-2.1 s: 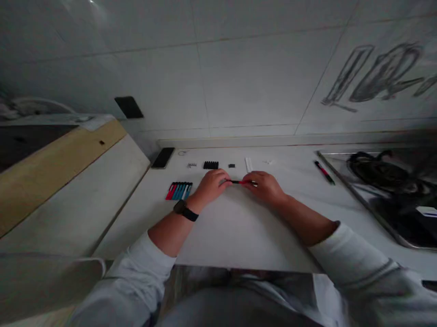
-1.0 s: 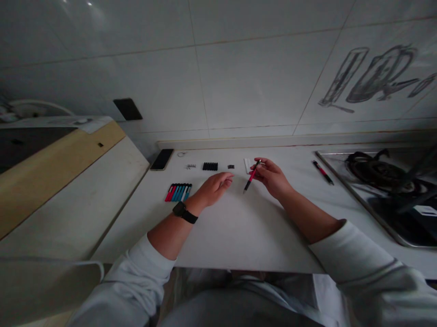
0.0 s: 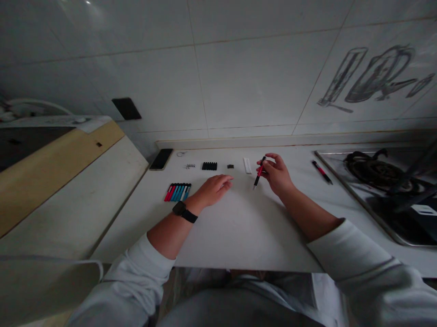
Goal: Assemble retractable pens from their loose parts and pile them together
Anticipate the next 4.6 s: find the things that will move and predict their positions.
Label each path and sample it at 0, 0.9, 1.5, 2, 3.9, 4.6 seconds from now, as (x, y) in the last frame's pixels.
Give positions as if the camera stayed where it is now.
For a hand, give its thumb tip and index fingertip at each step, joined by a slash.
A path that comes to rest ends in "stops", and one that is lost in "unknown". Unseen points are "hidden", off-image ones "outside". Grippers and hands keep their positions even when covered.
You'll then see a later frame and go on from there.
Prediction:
red and black pen: (259, 173) (262, 170) (276, 162) (321, 161) (318, 171) (319, 172)
right hand: (263, 161)/(267, 158) (266, 159)/(270, 156) (280, 151)/(285, 148) (318, 152)/(318, 150) (315, 170)/(324, 171) (315, 168)/(325, 169)

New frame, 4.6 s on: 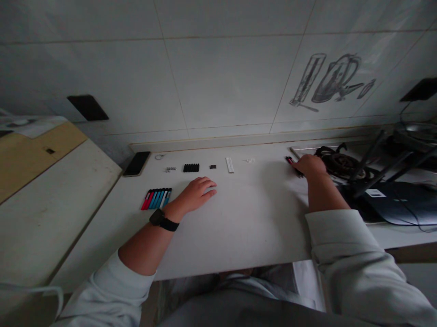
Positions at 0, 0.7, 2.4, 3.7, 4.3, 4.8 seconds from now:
blue pen barrel: (168, 197) (168, 197) (168, 197) (168, 197) (168, 197) (195, 192)
left hand: (216, 192)/(217, 188) (216, 192)/(217, 188) (215, 194)/(217, 190) (182, 166)/(183, 166) (168, 197)/(164, 195) (192, 195)/(193, 196)

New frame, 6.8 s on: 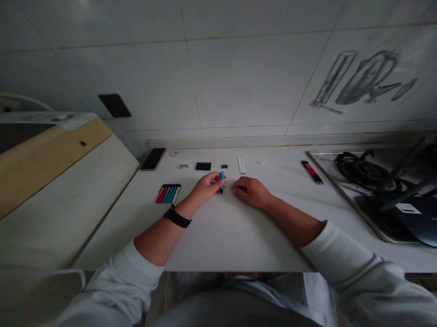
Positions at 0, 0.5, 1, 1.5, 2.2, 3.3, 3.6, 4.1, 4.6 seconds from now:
small white pen plunger: hidden hidden hidden (272, 161) (233, 177) (231, 180) hidden hidden hidden
left hand: (224, 181)/(224, 179) (224, 185)/(226, 182) (225, 186)/(227, 182) (225, 186)/(227, 182) (226, 186)/(230, 182) (226, 187)/(229, 183) (226, 185)/(225, 181) (222, 180)/(221, 177) (216, 172)/(214, 172)
right hand: (236, 190)/(232, 190) (255, 166)/(254, 159) (269, 164)/(268, 160) (274, 160)/(274, 159) (235, 178)/(233, 177) (231, 185)/(231, 177) (229, 189)/(229, 180) (234, 189)/(229, 180) (235, 185)/(232, 186)

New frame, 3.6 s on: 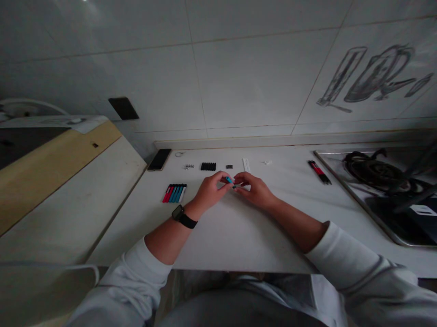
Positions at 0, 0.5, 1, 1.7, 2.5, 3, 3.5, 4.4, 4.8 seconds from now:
blue pen barrel: (231, 182) (235, 183) (232, 179) (236, 185) (245, 195) stops
silver pen tip: hidden hidden hidden hidden hidden hidden (203, 170) (205, 171) (224, 177)
black pen grip section: (215, 166) (215, 166) (215, 166) (215, 166) (215, 166) (215, 166) (215, 166) (217, 163) (237, 174)
left hand: (232, 185)/(231, 181) (228, 180)/(227, 177) (222, 172)/(220, 172) (232, 184)/(229, 185) (187, 173)/(187, 164) (190, 174)/(190, 173) (202, 174)/(203, 174) (204, 173)/(205, 173) (223, 178)/(223, 177)
right hand: (235, 189)/(235, 180) (240, 189)/(235, 180) (241, 185)/(238, 186) (240, 188)/(237, 188) (243, 190)/(245, 189) (244, 183)/(245, 186) (229, 173)/(223, 165) (219, 163)/(217, 163) (238, 176)/(235, 173)

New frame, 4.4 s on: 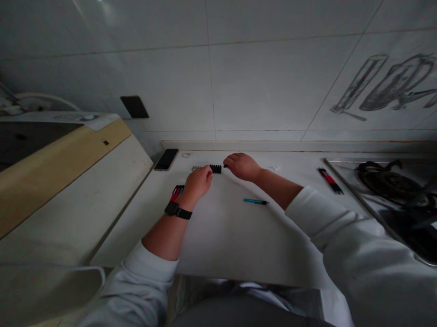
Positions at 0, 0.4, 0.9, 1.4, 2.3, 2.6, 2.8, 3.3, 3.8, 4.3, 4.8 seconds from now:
silver pen tip: (212, 174) (232, 181) (234, 180) (237, 184) (238, 185) (237, 184) (237, 184) (237, 185) (236, 185) (238, 187) hidden
black pen grip section: (225, 166) (247, 178) (249, 181) (245, 184) (245, 185) (244, 185) (244, 185) (244, 185) (244, 185) (244, 187) (240, 187)
left hand: (211, 176)/(212, 175) (232, 182)/(231, 181) (233, 178)/(231, 177) (238, 186)/(235, 184) (239, 187)/(235, 186) (239, 187)/(235, 186) (238, 187)/(234, 185) (238, 187)/(234, 186) (238, 187)/(234, 186) (238, 189)/(236, 188) (238, 189)/(238, 189)
right hand: (227, 167)/(225, 166) (247, 181)/(243, 178) (252, 183)/(247, 180) (249, 185)/(247, 183) (248, 186)/(246, 184) (248, 187)/(247, 185) (248, 188)/(247, 182) (247, 187)/(247, 186) (248, 188)/(246, 186) (248, 186)/(247, 189) (248, 185)/(246, 179)

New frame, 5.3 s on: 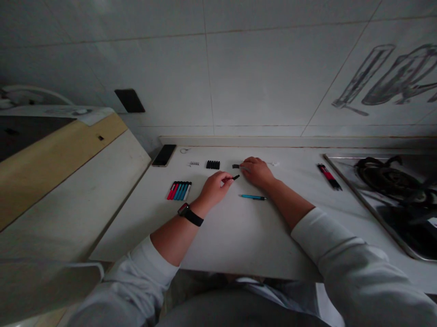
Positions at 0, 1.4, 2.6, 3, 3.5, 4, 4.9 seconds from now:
small metal spring: (239, 166) (246, 176) (255, 174) (255, 174) hidden hidden (247, 177)
right hand: (243, 170)/(239, 166) (247, 174)/(248, 174) (262, 173)/(256, 170) (261, 175)/(257, 174) (252, 185)/(252, 186) (257, 182)/(255, 184) (252, 177)/(246, 178)

